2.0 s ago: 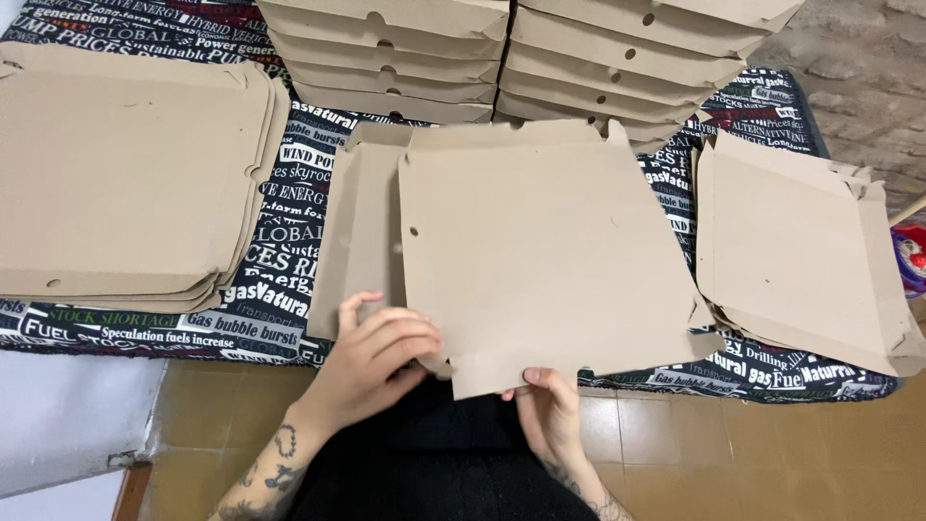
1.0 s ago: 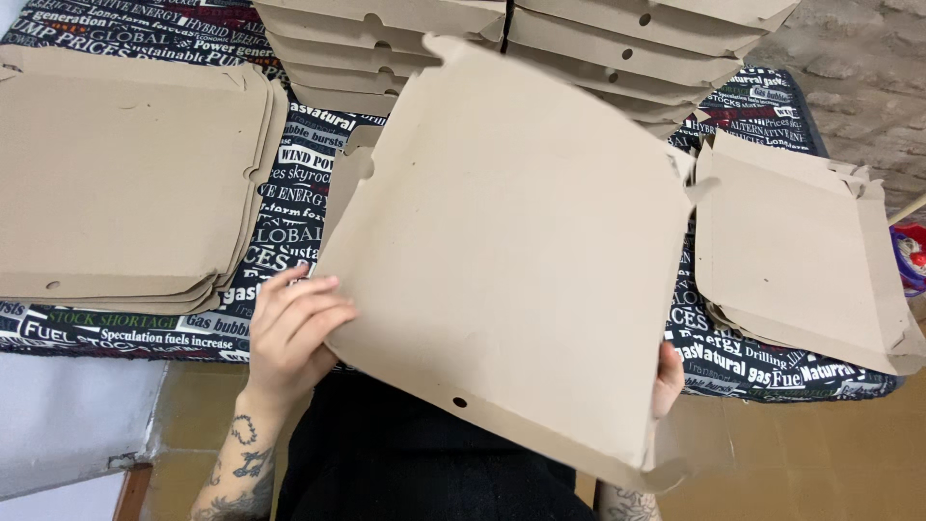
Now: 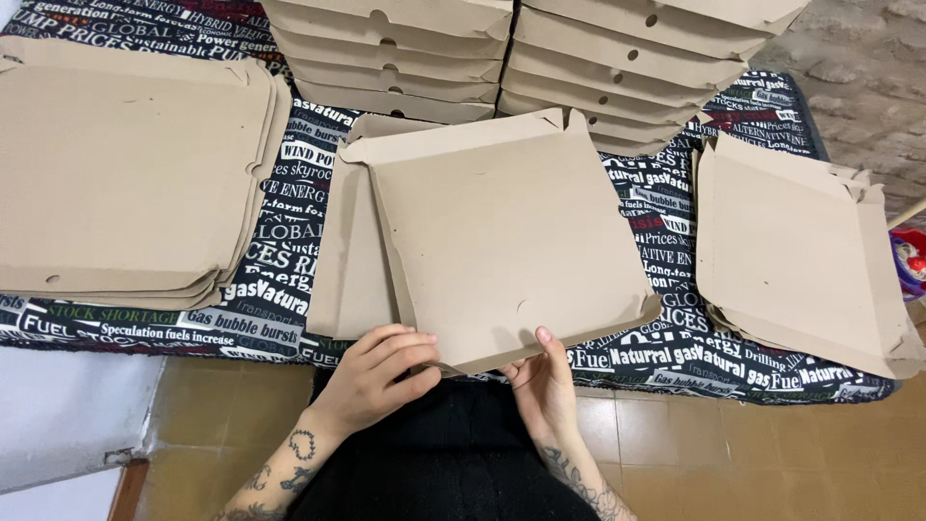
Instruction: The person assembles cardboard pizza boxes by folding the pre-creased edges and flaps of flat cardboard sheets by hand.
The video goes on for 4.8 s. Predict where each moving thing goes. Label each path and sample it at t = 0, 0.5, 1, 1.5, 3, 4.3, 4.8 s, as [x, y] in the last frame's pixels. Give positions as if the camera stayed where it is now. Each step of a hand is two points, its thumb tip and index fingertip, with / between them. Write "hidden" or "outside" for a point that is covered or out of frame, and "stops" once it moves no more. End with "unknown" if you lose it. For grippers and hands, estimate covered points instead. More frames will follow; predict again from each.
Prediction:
cardboard pizza box lid: [495, 239] [515, 238] [526, 230] [506, 251] [77, 177] [102, 169] [102, 169]
cardboard pizza box base: [354, 253] [354, 253] [354, 253] [354, 253] [354, 253] [451, 246] [464, 263]
left hand: [431, 362]/[435, 374] [433, 372]/[434, 365] [427, 370]/[426, 364] [388, 328]/[366, 256] [149, 284]/[55, 269] [384, 345]/[386, 332] [432, 389]/[440, 379]
right hand: [538, 332]/[531, 330] [543, 332]/[529, 335] [545, 334]/[533, 336] [514, 362]/[516, 366] [513, 346]/[509, 336] [545, 338]/[537, 333] [479, 353]/[469, 359]

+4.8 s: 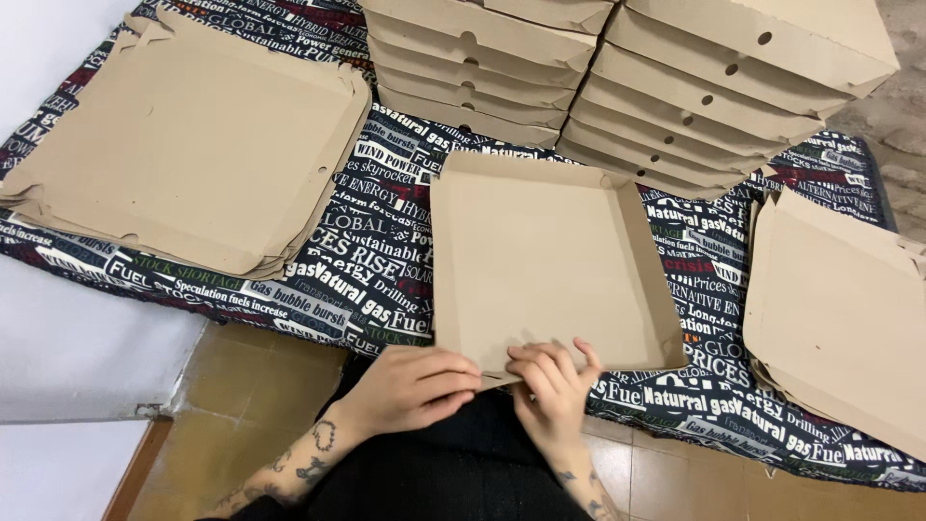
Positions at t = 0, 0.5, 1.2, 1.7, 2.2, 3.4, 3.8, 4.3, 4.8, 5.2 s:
cardboard pizza box base: [547, 268] [533, 345] [547, 283] [574, 305] [577, 286] [623, 308] [595, 334] [547, 244] [571, 275] [573, 282]
left hand: [472, 391]/[481, 383] [381, 296]/[306, 219] [481, 377]/[488, 379] [392, 294]/[425, 301] [396, 321]/[411, 324] [489, 383]/[495, 382] [394, 300]/[421, 278] [440, 340]/[436, 330] [479, 381]/[481, 380] [495, 407]/[480, 392]
right hand: [517, 366]/[508, 370] [661, 451]/[671, 468] [540, 416]/[565, 395] [610, 473]/[616, 478] [636, 385]/[732, 407] [615, 401]/[616, 418] [678, 465]/[709, 445] [578, 393]/[595, 331] [580, 369]/[574, 371] [583, 370]/[577, 371]

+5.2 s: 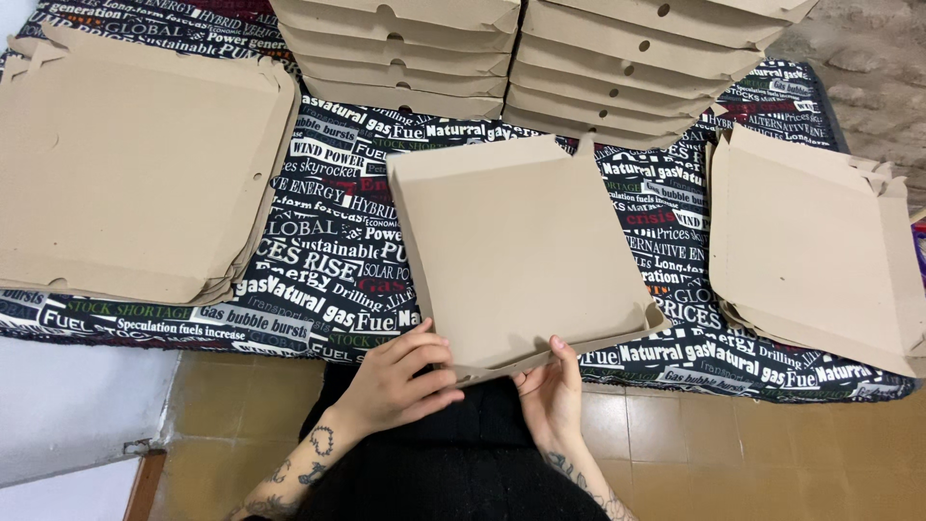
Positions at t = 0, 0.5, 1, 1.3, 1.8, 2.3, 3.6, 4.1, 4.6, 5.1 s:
cardboard pizza box base: [518, 258] [523, 261] [574, 290] [846, 313] [861, 224] [842, 251] [818, 239] stops
cardboard pizza box lid: hidden hidden hidden hidden outside outside outside [455, 227] [483, 250] [515, 239]
left hand: [465, 394]/[447, 382] [415, 356]/[421, 373] [459, 392]/[438, 402] [455, 384]/[438, 392] [457, 381]/[443, 389] [380, 208]/[369, 167] outside [369, 338]/[364, 348] [410, 352]/[414, 371] [418, 346]/[419, 361]
right hand: [553, 339]/[547, 342] [550, 361]/[550, 352] [578, 384]/[577, 374] [804, 419]/[868, 429] [832, 298]/[833, 291] [789, 326]/[872, 340] [704, 327]/[753, 321] [641, 301]/[620, 255] [601, 297]/[640, 254] [616, 315]/[655, 257]

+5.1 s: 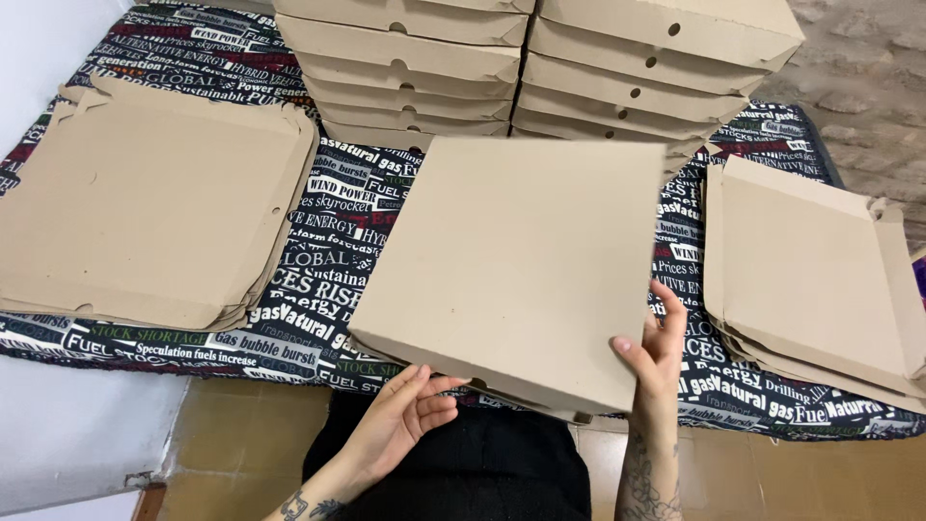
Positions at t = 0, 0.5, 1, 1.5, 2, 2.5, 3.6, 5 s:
cardboard pizza box lid: [518, 268] [551, 306] [476, 317] [537, 289] [547, 297] [534, 300] [575, 384] [553, 293]
cardboard pizza box base: [499, 398] [391, 265] stops
left hand: [426, 371]/[426, 385] [419, 356]/[445, 334] [341, 315]/[224, 247] [406, 325]/[399, 298] [407, 345]/[435, 323] [445, 389]/[435, 387] [380, 334]/[392, 334] [449, 393]/[448, 385]
right hand: [616, 340]/[653, 285] [623, 322]/[625, 300] [586, 311]/[585, 306] [618, 321]/[696, 287] [567, 357]/[566, 355] [557, 366]/[541, 359] [745, 499]/[733, 479] [566, 375]/[556, 380]

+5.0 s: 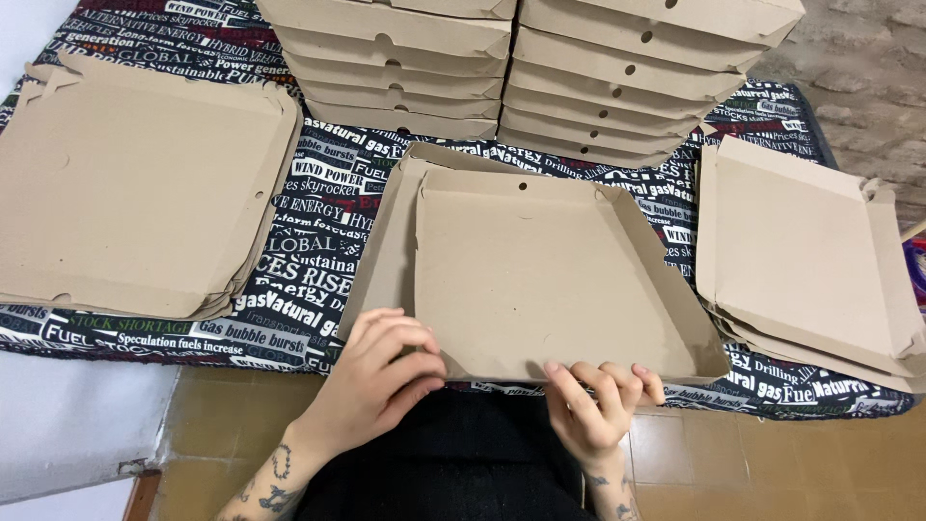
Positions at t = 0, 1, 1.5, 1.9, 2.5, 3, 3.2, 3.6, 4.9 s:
cardboard pizza box lid: [547, 278] [527, 291] [526, 270] [531, 270] [559, 269] [540, 269] [534, 276] [541, 287] [556, 257]
left hand: [442, 380]/[440, 373] [377, 321]/[387, 334] [447, 362]/[460, 363] [457, 379]/[481, 380] [452, 376]/[438, 367] [442, 404]/[445, 397] [455, 429]/[458, 429] [424, 355]/[438, 342] [447, 371]/[462, 365]
right hand: [560, 359]/[549, 365] [651, 375]/[741, 344] [533, 382]/[512, 386] [543, 372]/[560, 395] [565, 365]/[558, 371] [596, 374]/[607, 338] [603, 363]/[590, 355] [620, 365]/[617, 356] [607, 352]/[606, 347]

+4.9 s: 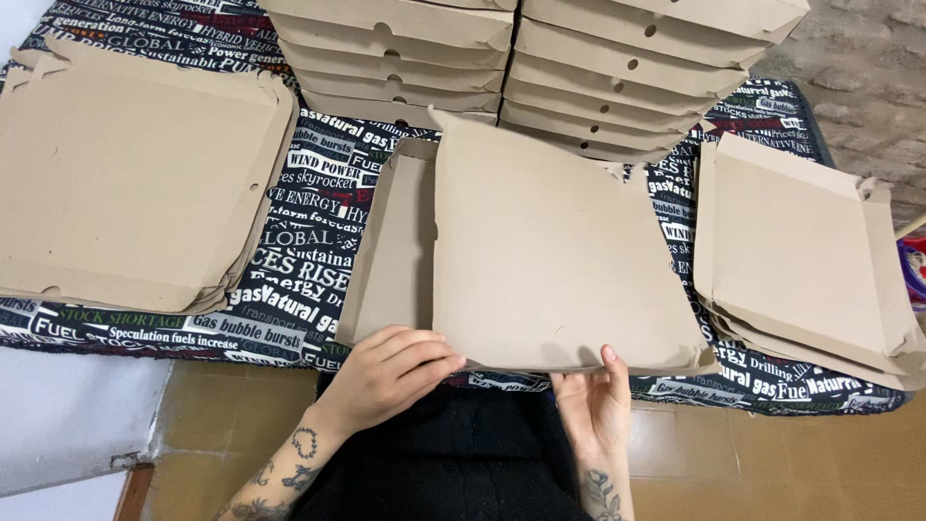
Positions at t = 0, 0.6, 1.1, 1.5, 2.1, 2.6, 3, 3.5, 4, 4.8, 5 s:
cardboard pizza box lid: [557, 253] [567, 231] [510, 260] [488, 268] [188, 209] [106, 194] [105, 184] stops
cardboard pizza box base: [394, 246] [394, 246] [394, 246] [394, 246] [394, 246] [394, 246] [394, 246] [478, 264] [508, 264] [475, 318] [476, 303]
left hand: [446, 368]/[461, 361] [431, 367]/[448, 365] [375, 338]/[333, 271] [423, 357]/[439, 338] [70, 336]/[49, 331] outside [2, 276]/outside [387, 363]/[389, 321] [417, 371]/[425, 359] [331, 306]/[355, 297] [303, 309]/[322, 283]
right hand: [606, 349]/[604, 344] [597, 379]/[605, 386] [546, 386]/[546, 383] [494, 400]/[464, 387] [476, 406]/[476, 373] [491, 380]/[482, 354] [498, 376]/[479, 361] [506, 376]/[485, 359] [474, 374]/[462, 356] [524, 456]/[504, 458] [540, 445]/[526, 445]

